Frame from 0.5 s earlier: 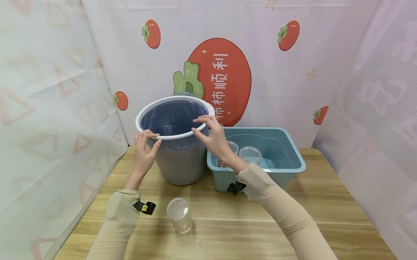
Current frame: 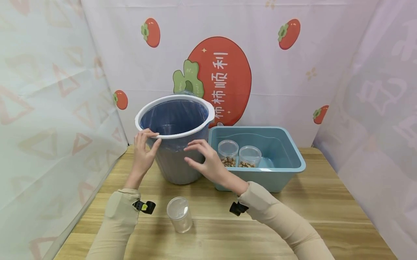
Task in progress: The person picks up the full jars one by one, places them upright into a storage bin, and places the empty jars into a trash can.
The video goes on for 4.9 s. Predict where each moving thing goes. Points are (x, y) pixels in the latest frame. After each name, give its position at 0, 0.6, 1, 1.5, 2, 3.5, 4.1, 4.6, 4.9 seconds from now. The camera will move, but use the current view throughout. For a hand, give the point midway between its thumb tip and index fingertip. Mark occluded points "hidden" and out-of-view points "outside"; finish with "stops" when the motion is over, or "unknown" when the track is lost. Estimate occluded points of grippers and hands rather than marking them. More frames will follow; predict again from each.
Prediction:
empty clear plastic jar: (180, 214) (180, 214) (180, 214) (180, 214) (180, 215) (192, 196) (199, 166) (202, 144) (200, 127)
right hand: (185, 156) (181, 190) (180, 201) (178, 210) (176, 214) (192, 189) (203, 158) (207, 134) (207, 116)

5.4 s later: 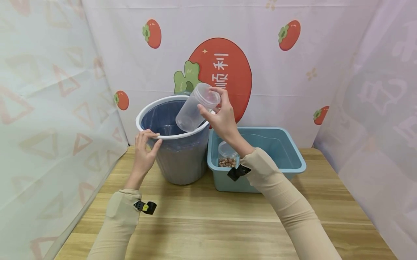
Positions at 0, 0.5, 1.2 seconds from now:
empty clear plastic jar: (197, 108) (196, 108) (193, 122)
right hand: (205, 97) (199, 101) (195, 111)

